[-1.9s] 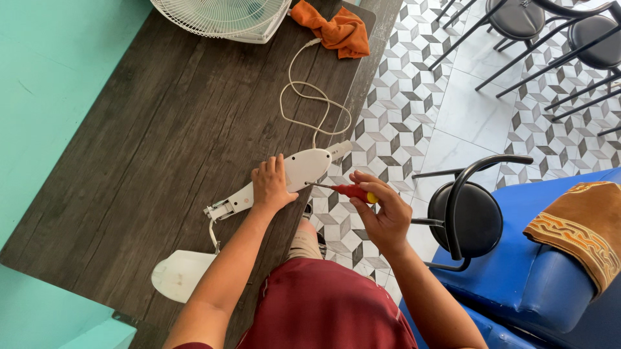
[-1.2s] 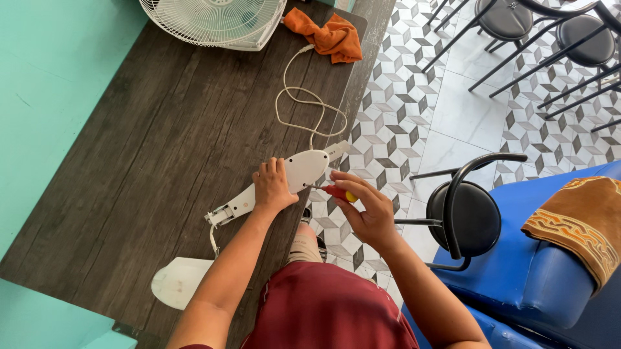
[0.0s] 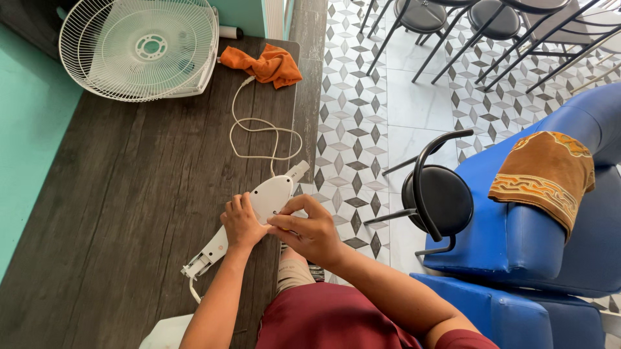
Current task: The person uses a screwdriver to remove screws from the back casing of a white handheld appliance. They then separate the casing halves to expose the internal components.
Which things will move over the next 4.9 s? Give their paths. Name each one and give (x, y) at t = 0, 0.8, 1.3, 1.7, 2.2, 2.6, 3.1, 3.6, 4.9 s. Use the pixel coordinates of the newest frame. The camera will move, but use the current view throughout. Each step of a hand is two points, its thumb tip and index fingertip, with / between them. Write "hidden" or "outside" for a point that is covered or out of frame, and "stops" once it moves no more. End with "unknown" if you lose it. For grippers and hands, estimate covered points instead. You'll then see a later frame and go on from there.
red and yellow screwdriver: (281, 223) (281, 225) (282, 219) (284, 214) (279, 221) (285, 222) (282, 216) (290, 217) (320, 205)
white fan stand casing with cord: (257, 207) (261, 204) (261, 204) (261, 202) (261, 200) (262, 201) (256, 201) (253, 206) (237, 214)
left hand: (272, 224)/(248, 195) (268, 215)/(249, 193) (271, 219)/(251, 199) (270, 220)/(251, 198) (270, 217)/(252, 196) (276, 219)/(250, 194) (270, 217)/(246, 193) (263, 222)/(240, 196) (227, 259)/(196, 229)
right hand: (272, 229)/(271, 218) (270, 227)/(267, 210) (270, 232)/(274, 210) (279, 222)/(272, 202) (278, 227)/(266, 209) (276, 223)/(273, 208) (268, 228)/(271, 202) (291, 224)/(281, 206) (329, 208)/(335, 190)

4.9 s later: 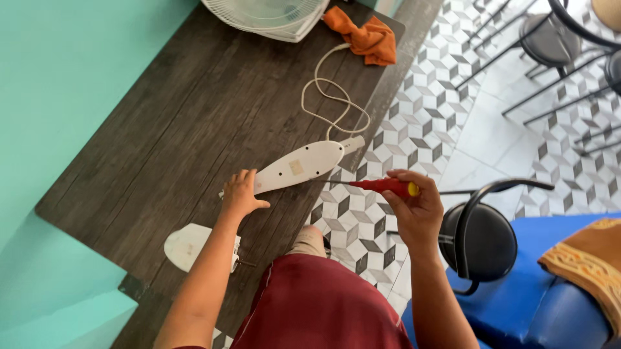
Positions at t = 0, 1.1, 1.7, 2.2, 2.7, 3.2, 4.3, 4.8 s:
red and yellow screwdriver: (378, 185) (277, 193) (277, 186) (277, 190) (273, 193) (262, 208) (152, 200) (125, 205)
white fan stand casing with cord: (292, 169) (284, 169) (296, 163) (303, 170) (285, 179) (282, 179) (233, 177) (228, 180)
left hand: (269, 204)/(254, 167) (270, 200)/(258, 167) (276, 193)/(266, 169) (279, 199)/(269, 175) (276, 203)/(262, 179) (256, 193)/(251, 176) (217, 197)/(207, 172) (205, 193)/(205, 168)
right hand: (385, 191)/(399, 176) (281, 204)/(277, 183) (268, 192)/(265, 173) (268, 197)/(268, 173) (270, 197)/(271, 176) (264, 211)/(259, 194) (157, 207)/(152, 185) (132, 209)/(126, 191)

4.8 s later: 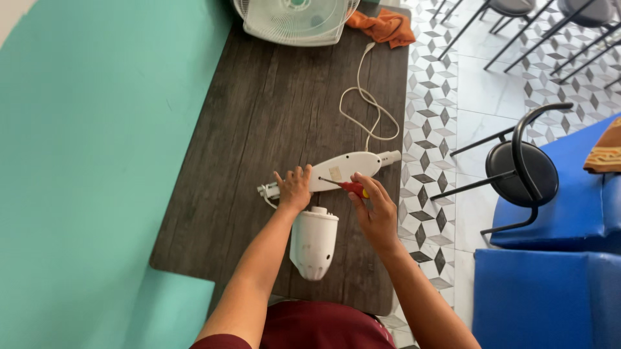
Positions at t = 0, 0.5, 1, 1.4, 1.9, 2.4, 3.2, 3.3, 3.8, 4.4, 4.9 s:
red and yellow screwdriver: (350, 187) (341, 182) (336, 172) (335, 163) (337, 162) (334, 162) (326, 170) (326, 170) (325, 166) (330, 163) (327, 166)
white fan stand casing with cord: (333, 172) (337, 181) (335, 184) (330, 184) (329, 186) (327, 186) (326, 182) (327, 182) (330, 184) (332, 182) (324, 183)
left hand: (309, 189)/(308, 164) (308, 191)/(318, 166) stops
right hand: (352, 191)/(358, 173) (338, 187)/(347, 168) (324, 171)/(340, 154) (327, 168)/(335, 152) (329, 160)/(342, 145) (331, 163)/(340, 143) (312, 165)/(324, 152) (315, 166)/(326, 152) (317, 168)/(323, 149) (319, 166)/(329, 149) (319, 162)/(332, 146)

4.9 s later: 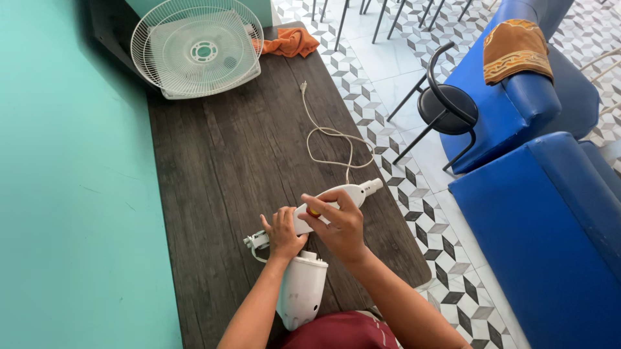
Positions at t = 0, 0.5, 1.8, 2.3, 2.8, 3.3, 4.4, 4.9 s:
red and yellow screwdriver: (312, 211) (309, 211) (317, 209) (346, 195) (350, 197) (348, 200) (311, 218) (286, 228)
left hand: (307, 231)/(294, 207) (305, 233)/(291, 207) (280, 243)/(270, 224) (301, 229)/(295, 212) (310, 223)/(307, 214) (309, 220)/(307, 216) (269, 238)/(259, 214) (279, 239)/(268, 223)
right hand: (302, 212)/(305, 191) (296, 216)/(300, 196) (322, 211)/(322, 182) (351, 196)/(356, 168) (354, 198)/(359, 172) (352, 201)/(356, 174) (318, 222)/(319, 197) (293, 233)/(282, 212)

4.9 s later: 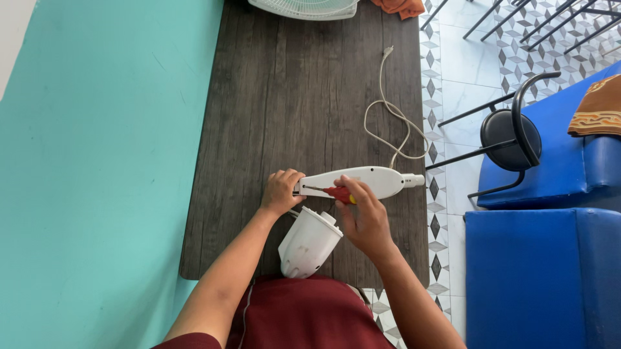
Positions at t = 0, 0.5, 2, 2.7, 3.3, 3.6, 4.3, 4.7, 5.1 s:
red and yellow screwdriver: (337, 193) (318, 192) (319, 191) (316, 186) (307, 196) (299, 199) (305, 205) (304, 210) (309, 202)
left hand: (305, 196)/(303, 177) (312, 182)/(307, 179) (310, 193)/(308, 181) (303, 204)/(301, 187) stops
right hand: (339, 201)/(344, 176) (306, 198)/(309, 176) (310, 190)/(317, 176) (312, 188)/(318, 170) (300, 197)/(307, 182) (292, 201)/(296, 180) (297, 200)/(301, 188) (294, 203)/(299, 190) (308, 201)/(309, 175)

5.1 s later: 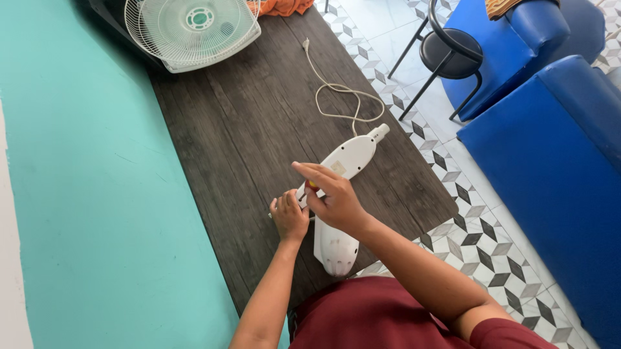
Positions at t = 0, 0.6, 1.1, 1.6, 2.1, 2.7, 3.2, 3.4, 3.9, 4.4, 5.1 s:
red and yellow screwdriver: (310, 187) (310, 189) (311, 190) (305, 190) (303, 190) (303, 192) (298, 190) (300, 187) (304, 192) (299, 182) (297, 191)
right hand: (309, 187)/(295, 165) (309, 198)/(303, 169) (304, 194)/(303, 178) (299, 195)/(296, 175) (297, 194)/(292, 176) (293, 201)/(295, 180) (290, 194)/(286, 177) (298, 192)/(289, 173) (296, 192)/(296, 176) (294, 185)/(287, 162) (292, 193)/(287, 176)

